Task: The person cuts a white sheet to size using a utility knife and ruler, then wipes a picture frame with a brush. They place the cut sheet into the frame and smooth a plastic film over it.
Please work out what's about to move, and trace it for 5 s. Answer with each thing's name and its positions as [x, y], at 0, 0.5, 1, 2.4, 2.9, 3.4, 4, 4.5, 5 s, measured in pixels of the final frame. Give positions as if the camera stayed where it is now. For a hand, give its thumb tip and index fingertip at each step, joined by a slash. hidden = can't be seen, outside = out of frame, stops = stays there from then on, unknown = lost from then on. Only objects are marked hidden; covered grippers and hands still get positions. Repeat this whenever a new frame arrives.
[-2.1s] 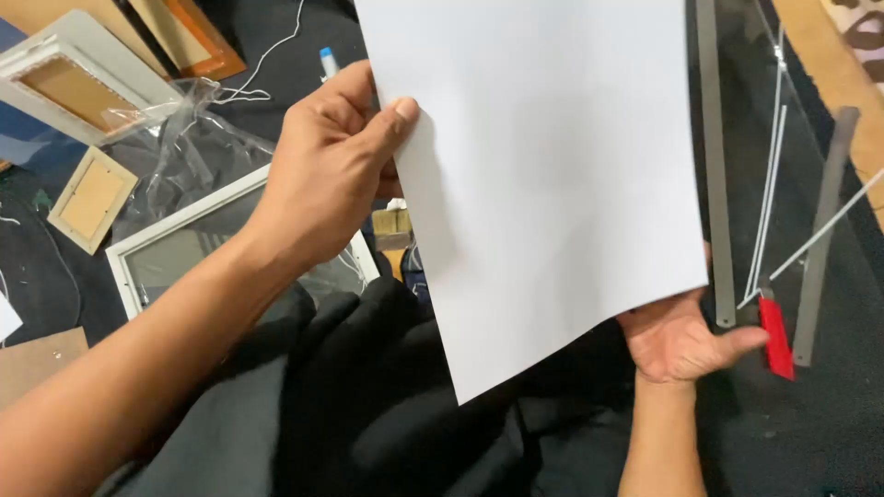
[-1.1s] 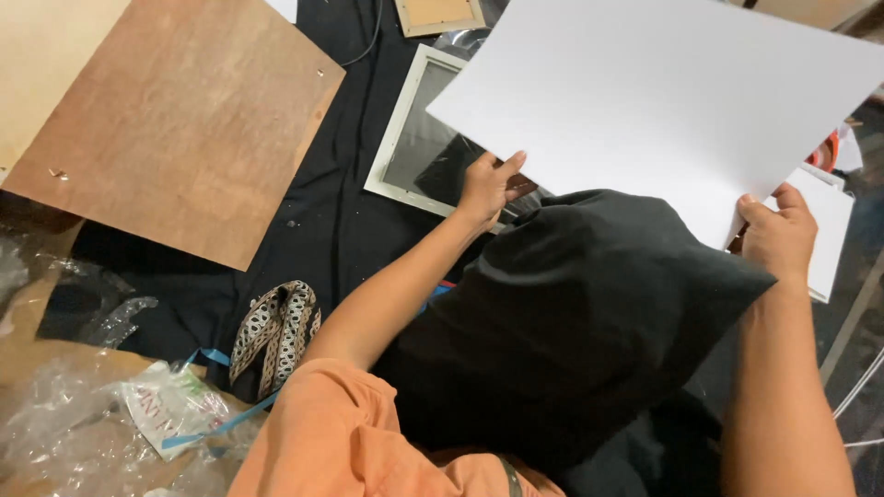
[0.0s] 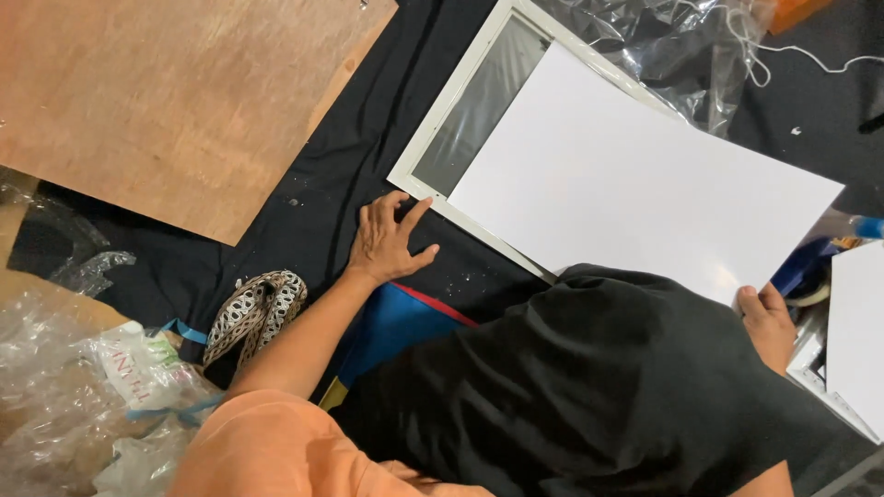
large white sheet with printed reverse: [638, 186] [632, 178] [615, 180] outside outside outside outside outside outside
left hand: [433, 246]/[428, 199] [447, 250]/[447, 198] [448, 246]/[447, 191] outside outside outside outside [809, 468]/[802, 471] [832, 493]/[823, 485]
right hand: [750, 291]/[747, 313] [740, 289]/[735, 297] [731, 293]/[747, 285] outside outside [839, 494]/[847, 491] outside outside outside

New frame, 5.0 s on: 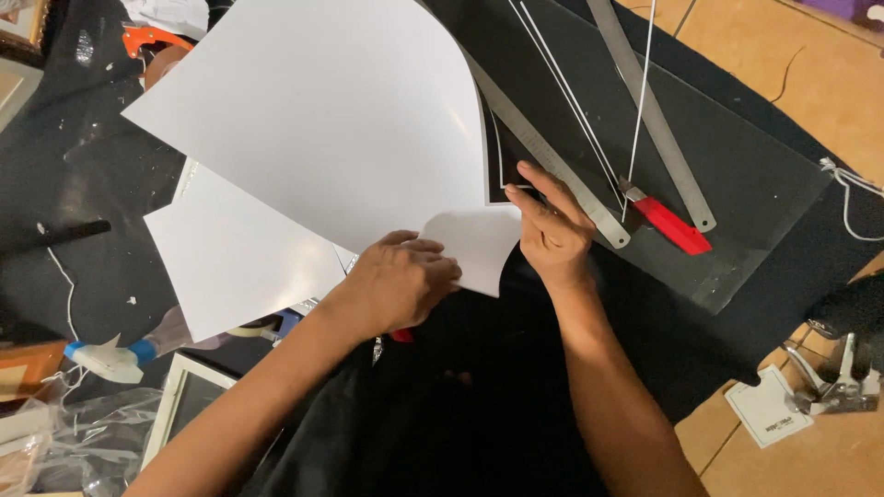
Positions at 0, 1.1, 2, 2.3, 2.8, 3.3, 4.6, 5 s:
large white sheet with printed reverse: [338, 124] [370, 116] [337, 168] [419, 154] [390, 188] [418, 196] [428, 173] [428, 168]
left hand: [452, 287]/[453, 278] [473, 293]/[462, 290] [149, 105]/outside [194, 198]/[182, 219] [331, 291]/[312, 311] [223, 173]/[192, 171] [296, 257]/[331, 238] [298, 255]/[332, 236]
right hand: [527, 192]/[505, 190] [539, 184]/[572, 148] [599, 230]/[542, 206] [666, 163]/[750, 137] [494, 298]/[531, 217] [432, 294]/[422, 287] [437, 257]/[435, 246] [443, 253]/[440, 244]

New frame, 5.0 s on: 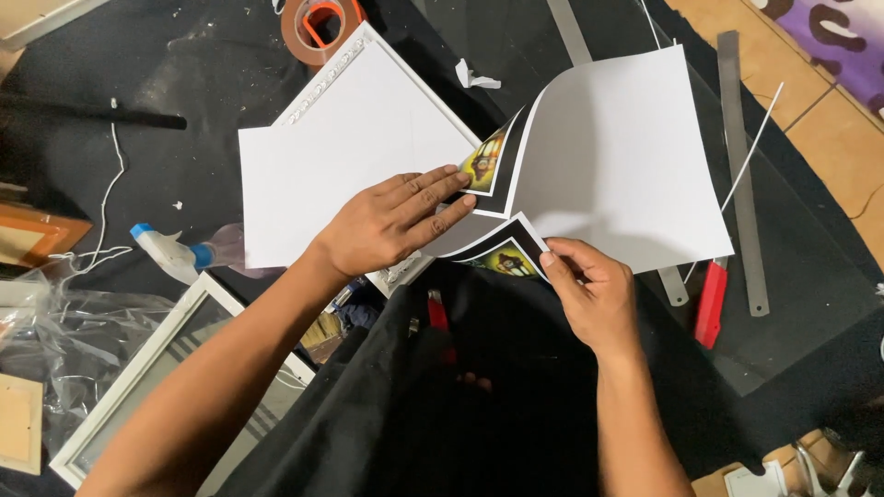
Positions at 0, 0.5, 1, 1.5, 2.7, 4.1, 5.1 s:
large white sheet with printed reverse: [580, 168] [573, 164] [488, 135] [463, 108] [468, 148] [493, 149] [493, 149]
steel ruler: [580, 55] [580, 55] [580, 55] [580, 55] [632, 145] [616, 114] [614, 138]
red utility knife: [711, 301] [711, 301] [711, 301] [711, 301] [711, 301] [711, 301] [721, 268]
left hand: [438, 207]/[477, 201] [434, 201]/[470, 193] [332, 167]/[291, 138] [412, 324]/[392, 301] [397, 290]/[388, 280] [466, 299]/[411, 309] [585, 158]/[562, 45]
right hand: [543, 254]/[540, 245] [545, 263]/[546, 256] [619, 316]/[604, 294] [620, 238]/[634, 198] [635, 259]/[669, 240] [610, 251]/[627, 247] [678, 245]/[730, 242]

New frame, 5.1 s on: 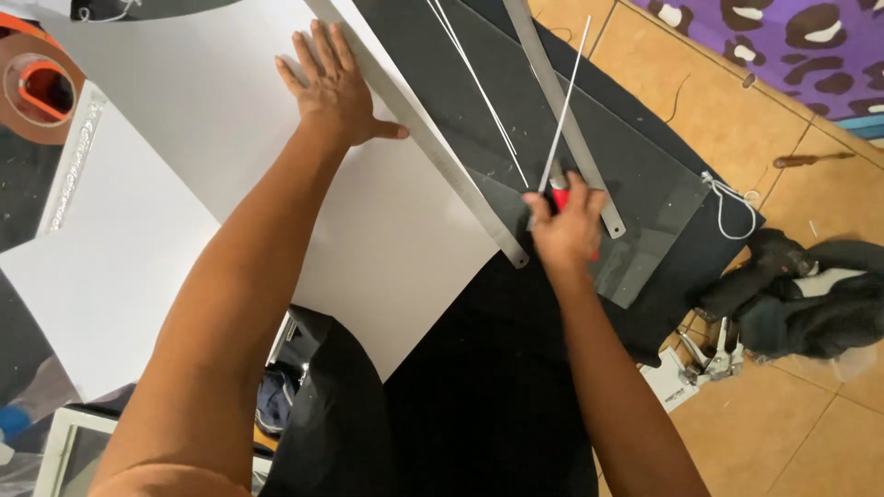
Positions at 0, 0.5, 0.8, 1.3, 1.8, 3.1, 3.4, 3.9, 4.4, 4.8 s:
steel ruler: [412, 124] [413, 117] [405, 110] [416, 113] [421, 112] [427, 112] [427, 110] [426, 111] stops
red utility knife: [566, 207] [558, 258] stops
left hand: [408, 141]/[334, 27] [412, 115]/[339, 34] [412, 107]/[343, 12] [416, 109]/[346, 5] stops
right hand: [528, 194]/[572, 175] [511, 256]/[522, 232] [512, 259]/[521, 236] [511, 257]/[522, 234] [517, 253]/[528, 231] [522, 251]/[532, 234] [521, 249]/[533, 234] [518, 250]/[532, 234] [522, 248]/[532, 234] [519, 255]/[532, 233]

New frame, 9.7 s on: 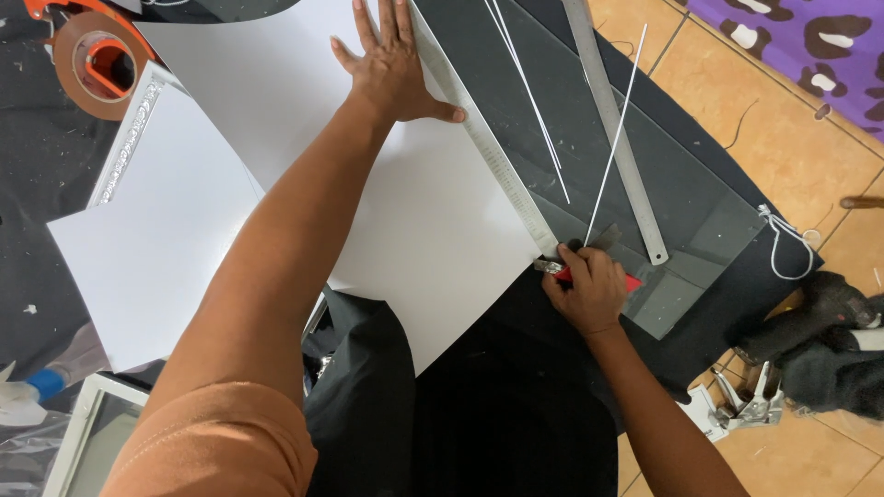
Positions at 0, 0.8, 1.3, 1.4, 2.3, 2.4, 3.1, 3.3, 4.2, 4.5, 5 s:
red utility knife: [587, 276] [588, 273] [588, 272] [587, 274] [587, 182] [543, 126] hidden hidden hidden [488, 130] [499, 144]
left hand: [467, 123]/outside [466, 121]/[403, 17] [465, 119]/[401, 10] [465, 120]/[400, 5] [464, 127]/outside [464, 130]/outside [464, 128]/outside [466, 126]/outside [467, 124]/[419, 32] [469, 122]/[420, 79] [470, 126]/[423, 78]
right hand: [549, 268]/[565, 248] [552, 265]/[563, 249] [549, 263]/[561, 247] [552, 263]/[561, 248] [556, 196]/[583, 173] [525, 141]/[533, 108] outside outside [456, 76]/[420, 6] [491, 130]/[469, 80] [495, 156]/[481, 98]

